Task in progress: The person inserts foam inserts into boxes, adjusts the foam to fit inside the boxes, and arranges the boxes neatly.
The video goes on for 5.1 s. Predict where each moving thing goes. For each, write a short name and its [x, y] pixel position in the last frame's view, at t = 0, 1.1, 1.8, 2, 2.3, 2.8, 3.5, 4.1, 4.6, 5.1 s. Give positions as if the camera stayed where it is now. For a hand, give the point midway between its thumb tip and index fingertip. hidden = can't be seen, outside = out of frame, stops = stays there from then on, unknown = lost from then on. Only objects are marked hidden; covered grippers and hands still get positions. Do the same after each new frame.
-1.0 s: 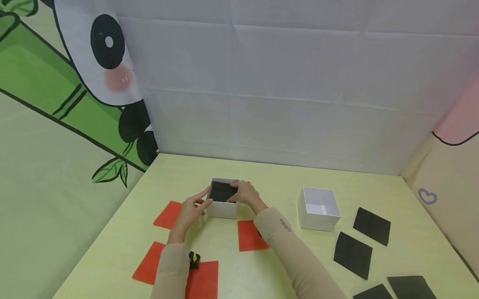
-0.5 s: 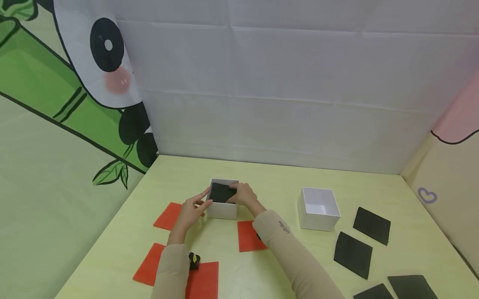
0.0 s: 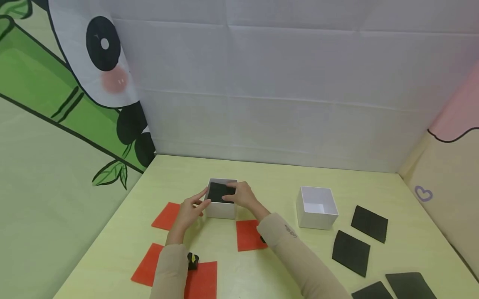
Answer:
black foam square: [351, 252] [351, 252] [351, 252] [351, 252] [351, 252] [351, 252] [351, 252] [351, 252] [351, 252] [365, 235]
right hand: [218, 190] [240, 187] [256, 193] [260, 195] [269, 198] [288, 205] [321, 215] [340, 227] [345, 235] [348, 242]

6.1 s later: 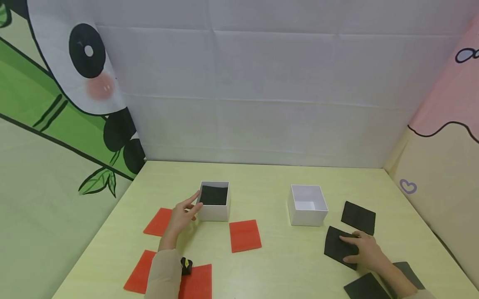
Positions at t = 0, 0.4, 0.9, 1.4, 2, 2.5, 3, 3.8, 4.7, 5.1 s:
black foam square: [341, 247] [342, 246] [342, 246] [345, 242] [343, 246] [332, 249] [317, 250] [290, 245] [267, 226] [256, 222]
right hand: [334, 248] [335, 248] [338, 247] [340, 240] [337, 244] [327, 245] [314, 244] [287, 240] [265, 223] [257, 216]

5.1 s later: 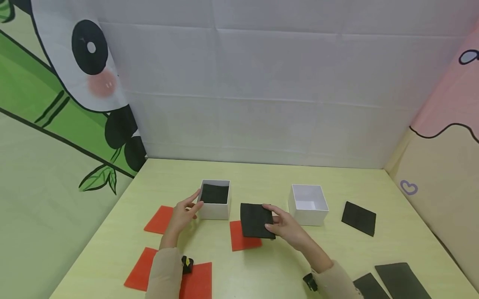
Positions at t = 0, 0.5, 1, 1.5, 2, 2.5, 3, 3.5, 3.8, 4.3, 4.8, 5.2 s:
black foam square: [257, 221] [247, 212] [236, 205] [229, 199] [225, 193] [219, 191] [216, 190] [214, 192] stops
right hand: [257, 216] [248, 208] [237, 201] [231, 195] [226, 190] [219, 188] [216, 186] [213, 189] [214, 194] [214, 197] [210, 191] [202, 193]

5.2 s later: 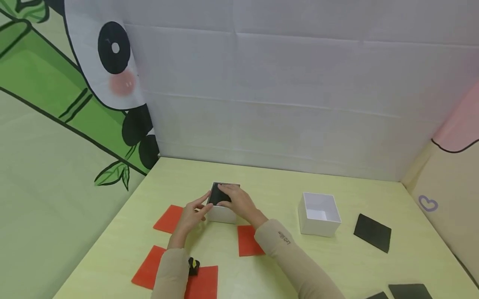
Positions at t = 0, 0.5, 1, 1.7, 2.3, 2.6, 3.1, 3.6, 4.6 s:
right hand: [212, 194] [211, 194] [210, 195] [213, 194] [217, 198] [221, 201] [230, 206] [241, 209] [264, 219]

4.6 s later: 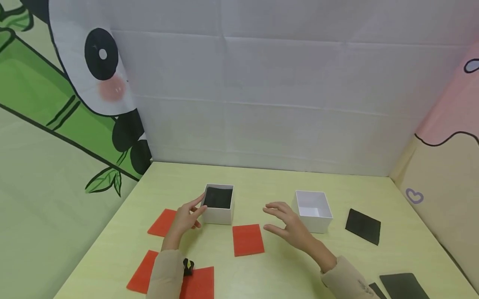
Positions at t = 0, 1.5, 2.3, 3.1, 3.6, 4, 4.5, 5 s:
black foam square: [377, 291] [377, 291] [377, 291] [377, 291] [377, 291] [377, 291] outside outside
right hand: [257, 218] [301, 235] [320, 257] [337, 289] [350, 297] outside outside [354, 292]

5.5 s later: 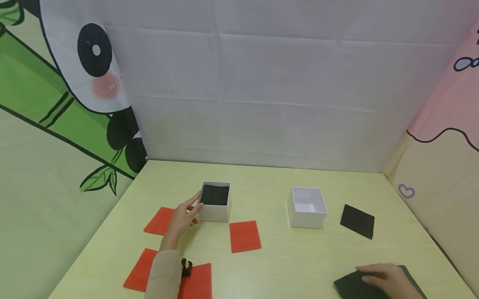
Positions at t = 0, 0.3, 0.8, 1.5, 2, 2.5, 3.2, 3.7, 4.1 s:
black foam square: [358, 287] [353, 283] [335, 274] [316, 262] [298, 254] [286, 247] [266, 230] [257, 219] [249, 210]
right hand: [350, 273] [348, 267] [333, 257] [318, 248] [301, 243] [289, 237] [271, 223] [261, 212] [252, 204]

